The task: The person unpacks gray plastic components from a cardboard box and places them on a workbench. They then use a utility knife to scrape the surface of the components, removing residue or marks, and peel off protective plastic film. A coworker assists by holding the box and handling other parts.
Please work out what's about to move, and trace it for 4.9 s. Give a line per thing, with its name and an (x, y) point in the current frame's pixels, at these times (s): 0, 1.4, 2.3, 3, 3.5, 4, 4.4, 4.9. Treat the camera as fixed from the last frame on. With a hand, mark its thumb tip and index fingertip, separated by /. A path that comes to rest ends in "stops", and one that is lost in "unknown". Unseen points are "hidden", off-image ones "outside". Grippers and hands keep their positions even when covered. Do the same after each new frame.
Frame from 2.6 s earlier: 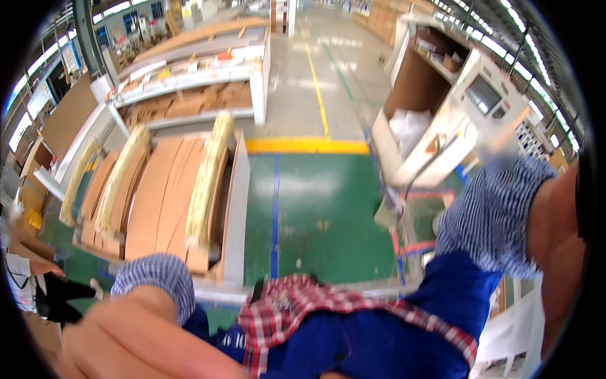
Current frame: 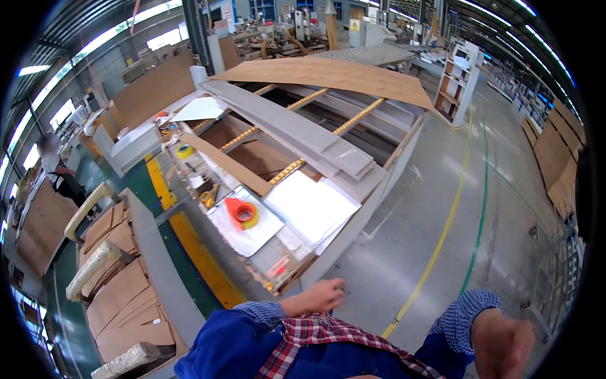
printed brown cardboard sheet: (327, 75) (327, 75) (391, 69) (396, 91) (390, 97) (375, 91) (371, 91) (357, 96)
left hand: (341, 302)/(341, 296) (334, 187)/(323, 201) (348, 190)/(338, 193) (379, 185)/(371, 187) (412, 253)/(411, 258) (402, 254)/(400, 259) (376, 246)/(373, 252) (352, 196)/(336, 212)

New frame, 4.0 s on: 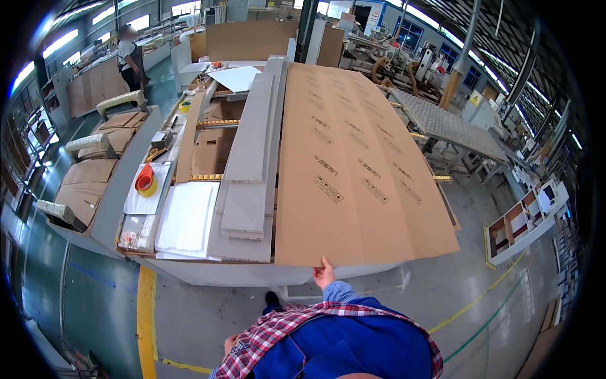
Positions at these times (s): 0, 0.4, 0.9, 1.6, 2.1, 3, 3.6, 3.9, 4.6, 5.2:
printed brown cardboard sheet: (358, 159) (353, 158) (331, 154) (313, 160) stops
left hand: (239, 335)/(239, 336) (218, 304)/(216, 306) (222, 246)/(204, 246) (216, 251)/(211, 250) (192, 243)/(181, 233) stops
right hand: (324, 257)/(318, 260) (318, 261)/(315, 263) (325, 264)/(317, 269) (257, 224)/(276, 224) (257, 228)/(275, 228) (265, 231)/(280, 229) (262, 229)/(275, 228) stops

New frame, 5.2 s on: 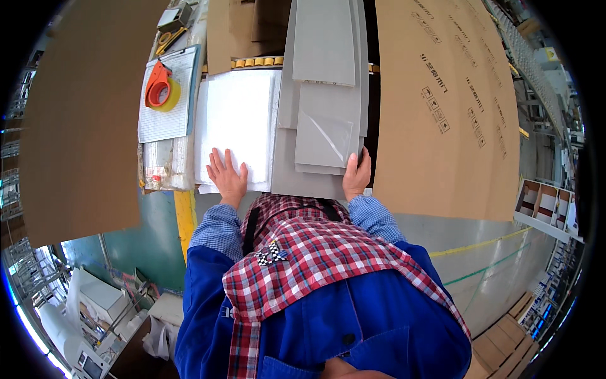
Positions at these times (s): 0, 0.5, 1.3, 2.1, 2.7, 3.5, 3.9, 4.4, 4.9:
clear protective plastic film: (329, 137) (329, 137) (329, 137) (329, 137) (325, 120) (332, 66) (332, 66) (345, 51) (347, 55)
left hand: (243, 165)/(227, 150) (241, 172)/(226, 155) (246, 165)/(232, 150) (336, 178)/(330, 158) (332, 177)/(326, 159) (328, 180)/(320, 164) stops
right hand: (352, 154)/(365, 147) (352, 162)/(363, 152) (357, 164)/(365, 154) (339, 146)/(358, 120) (338, 125)/(352, 126) (356, 80)/(348, 72) (313, 149)/(301, 117) (298, 79)/(303, 70) (294, 85)/(300, 80)

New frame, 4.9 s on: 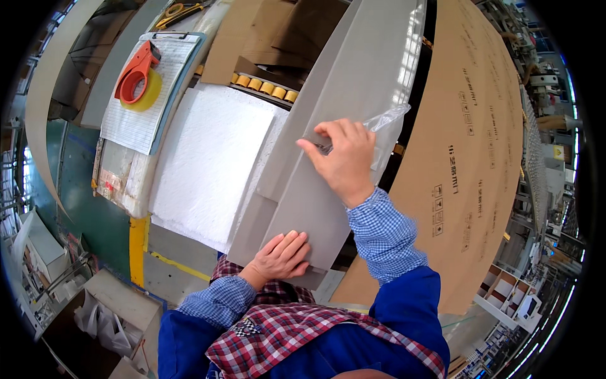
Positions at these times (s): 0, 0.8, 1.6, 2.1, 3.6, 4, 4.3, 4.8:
stack of long gray panels: (350, 104) (350, 104) (350, 104) (350, 104) (350, 104) (415, 105) (431, 115) (430, 106)
clear protective plastic film: (386, 118) (340, 138) (368, 131) (375, 121) stops
stack of white foam sheets: (213, 166) (213, 166) (213, 166) (213, 166) (216, 164) (254, 181) stops
left hand: (306, 262)/(305, 243) (305, 262)/(307, 244) (305, 263)/(305, 245) (305, 256)/(311, 244) (269, 223)/(249, 199) (283, 221)/(256, 205) (291, 230)/(260, 218) (291, 223)/(263, 220)
right hand: (310, 139)/(321, 136) (358, 102)/(364, 104) (414, 130)/(413, 129) (326, 247)/(346, 234) (360, 249)/(345, 239) (339, 238)/(331, 239) (354, 248)/(338, 241) (356, 252)/(343, 243)

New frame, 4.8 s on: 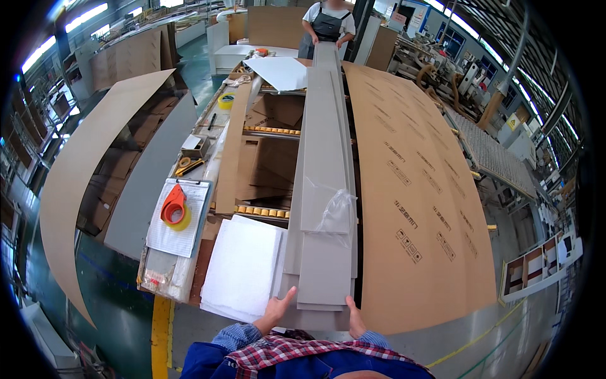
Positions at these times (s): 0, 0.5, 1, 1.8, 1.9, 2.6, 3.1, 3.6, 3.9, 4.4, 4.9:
stack of long gray panels: (325, 185) (282, 186) (154, 187) (95, 167) (91, 169) (65, 178) (66, 186) (67, 185) (52, 186) (52, 176) (52, 176)
left hand: (295, 289)/(276, 301) (253, 311)/(238, 307) (122, 280)/(133, 282) (75, 243)/(83, 252) (72, 245)/(78, 251) (53, 232)/(59, 238) (49, 245)/(51, 247) (52, 248)/(53, 249) (53, 242)/(54, 242) (56, 221)/(52, 223) (60, 215)/(55, 218)
right hand: (349, 296)/(341, 300) (317, 307)/(301, 306) (175, 292)/(173, 290) (97, 244)/(108, 255) (93, 245)/(105, 256) (67, 240)/(80, 251) (87, 263)/(91, 254) (91, 259)/(97, 246) (97, 252)/(105, 250) (123, 222)/(128, 223) (134, 217)/(141, 217)

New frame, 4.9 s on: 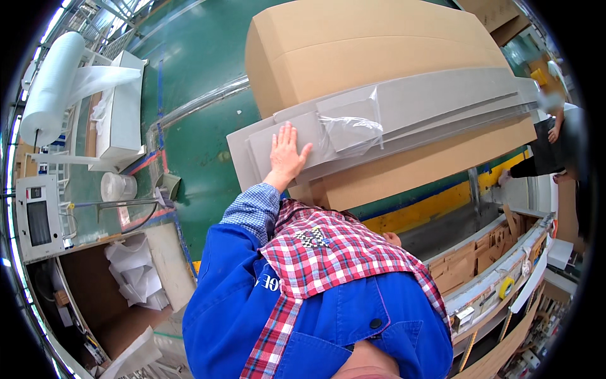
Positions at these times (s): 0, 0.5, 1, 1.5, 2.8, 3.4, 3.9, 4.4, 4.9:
clear protective plastic film: (352, 125) (352, 125) (359, 124) (307, 142) (323, 148) (329, 144) (331, 138) (328, 145) (325, 157)
left hand: (311, 149)/(293, 130) (326, 169)/(323, 153) (338, 109)/(329, 106) (336, 110)/(331, 102) (335, 195)/(340, 172) (337, 186)/(340, 165) (338, 179)/(340, 162) (333, 195)/(338, 176) (306, 200)/(310, 195)
right hand: (383, 234)/(385, 235) (375, 185)/(379, 179) (366, 144)/(366, 159) (293, 186)/(294, 174) (282, 159)/(295, 134) (279, 159)/(294, 135) (280, 157)/(294, 133) (299, 186)/(301, 169) (334, 192)/(344, 179)

